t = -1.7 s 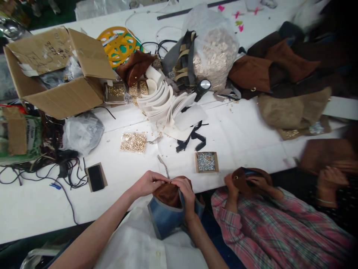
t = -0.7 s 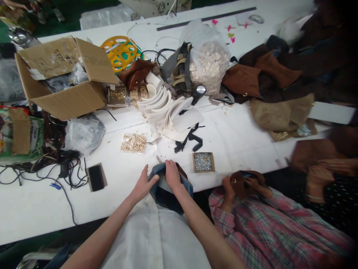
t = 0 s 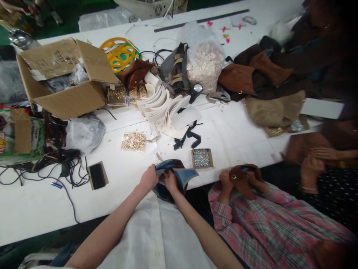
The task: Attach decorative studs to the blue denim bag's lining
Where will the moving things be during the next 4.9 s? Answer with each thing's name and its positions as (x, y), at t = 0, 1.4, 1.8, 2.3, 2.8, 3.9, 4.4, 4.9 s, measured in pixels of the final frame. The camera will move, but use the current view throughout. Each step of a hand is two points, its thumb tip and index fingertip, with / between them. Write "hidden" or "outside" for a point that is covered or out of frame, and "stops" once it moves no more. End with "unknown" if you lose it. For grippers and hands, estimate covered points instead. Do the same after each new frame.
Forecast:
blue denim and brown suede bag: (172, 180) (174, 181) (173, 180) (170, 181) (164, 184) (156, 185) stops
left hand: (154, 175)/(155, 171) (162, 172)/(167, 168) (160, 170)/(162, 171) (155, 180)/(154, 175) unknown
right hand: (164, 174)/(163, 173) (161, 176)/(159, 172) (161, 175)/(158, 173) (156, 174)/(153, 170) (154, 174)/(153, 175) (159, 167)/(155, 158) (159, 171)/(156, 171) (163, 173)/(160, 171)

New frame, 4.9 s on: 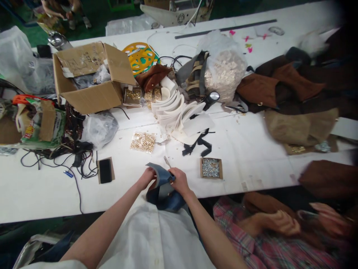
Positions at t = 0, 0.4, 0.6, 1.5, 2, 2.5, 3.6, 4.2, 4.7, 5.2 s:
blue denim and brown suede bag: (165, 189) (172, 188) (174, 187) (173, 187) (171, 187) (170, 192) (169, 194) (169, 193) (167, 190) (174, 174)
left hand: (159, 168)/(162, 168) (173, 157)/(172, 156) (174, 158)/(173, 156) (171, 154)/(169, 154) (175, 158)/(173, 161) (176, 175)/(175, 178) (175, 178)/(174, 180) (174, 177)/(174, 179) (173, 175)/(170, 178) (167, 165)/(165, 164)
right hand: (171, 178)/(168, 175) (180, 177)/(177, 176) (181, 178)/(180, 176) (179, 178)/(179, 176) (179, 177)/(177, 177) (180, 182)/(177, 180) (179, 184)/(176, 182) (179, 183)/(175, 181) (176, 179)/(173, 179) (184, 169)/(186, 169)

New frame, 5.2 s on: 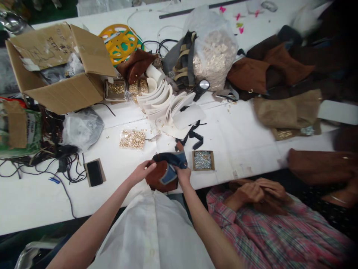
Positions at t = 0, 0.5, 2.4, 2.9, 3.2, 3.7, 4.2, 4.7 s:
blue denim and brown suede bag: (166, 171) (166, 180) stops
small silver stud backings: hidden hidden hidden hidden (204, 161) (208, 168) (210, 168) (214, 162)
left hand: (156, 164)/(155, 162) (172, 179)/(159, 164) (154, 196)/(142, 172) (155, 183)/(147, 195) (155, 184)/(149, 195) stops
right hand: (175, 165)/(178, 165) (171, 189)/(176, 181) (156, 179)/(150, 187) (198, 160)/(201, 157) (203, 160)/(203, 159) (208, 166)/(209, 162) (214, 164)/(211, 162) (214, 163)/(213, 160)

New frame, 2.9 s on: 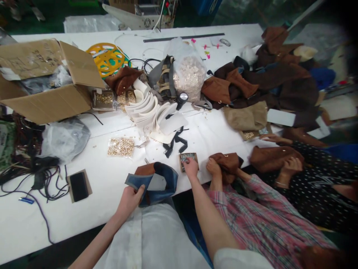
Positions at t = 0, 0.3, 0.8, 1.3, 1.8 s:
small silver stud backings: hidden (188, 161) (192, 167) (193, 167) (196, 161)
right hand: (183, 161)/(185, 158) (187, 161)/(187, 160) (192, 166)/(192, 162) (196, 164)/(194, 162) (195, 162)/(195, 159)

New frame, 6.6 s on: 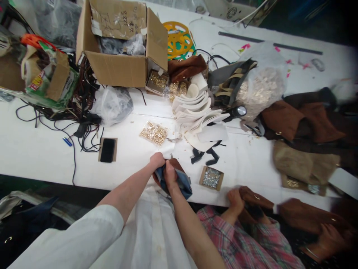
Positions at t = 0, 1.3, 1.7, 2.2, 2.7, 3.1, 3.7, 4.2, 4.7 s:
blue denim and brown suede bag: (173, 178) (168, 178) (171, 181) (168, 179) (168, 183) (168, 184) (168, 188) (172, 185) (174, 182)
left hand: (165, 161)/(162, 161) (162, 167)/(163, 160) (170, 172)/(167, 157) (161, 163)/(162, 159) (160, 164)/(162, 163) (160, 166)/(160, 166) (169, 171)/(166, 170) (187, 152)/(186, 150) (193, 150)/(190, 149)
right hand: (168, 165)/(166, 164) (170, 160)/(167, 158) (169, 159)/(169, 157) (166, 164)/(167, 160) (169, 160)/(166, 159) (167, 163)/(165, 163) (171, 166)/(168, 167) (181, 167)/(175, 165) (182, 166)/(176, 164)

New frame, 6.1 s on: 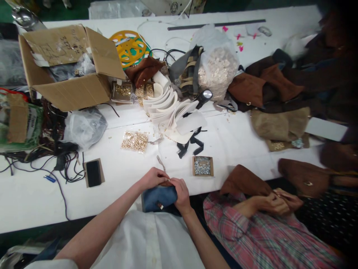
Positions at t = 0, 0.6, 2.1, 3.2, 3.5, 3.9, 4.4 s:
blue denim and brown suede bag: (160, 197) (160, 197) (164, 187) (163, 187) (165, 187) (163, 185) (164, 188)
left hand: (167, 180)/(170, 180) (166, 178)/(166, 182) (148, 176)/(147, 167) (152, 178)/(153, 174) (156, 173)/(156, 163) (152, 166)/(153, 167) (150, 166)/(150, 170)
right hand: (173, 188)/(170, 183) (172, 186)/(169, 181) (159, 182)/(158, 182) (154, 178)/(151, 176) (157, 176)/(154, 175) (152, 176)/(149, 173) (152, 169)/(147, 162)

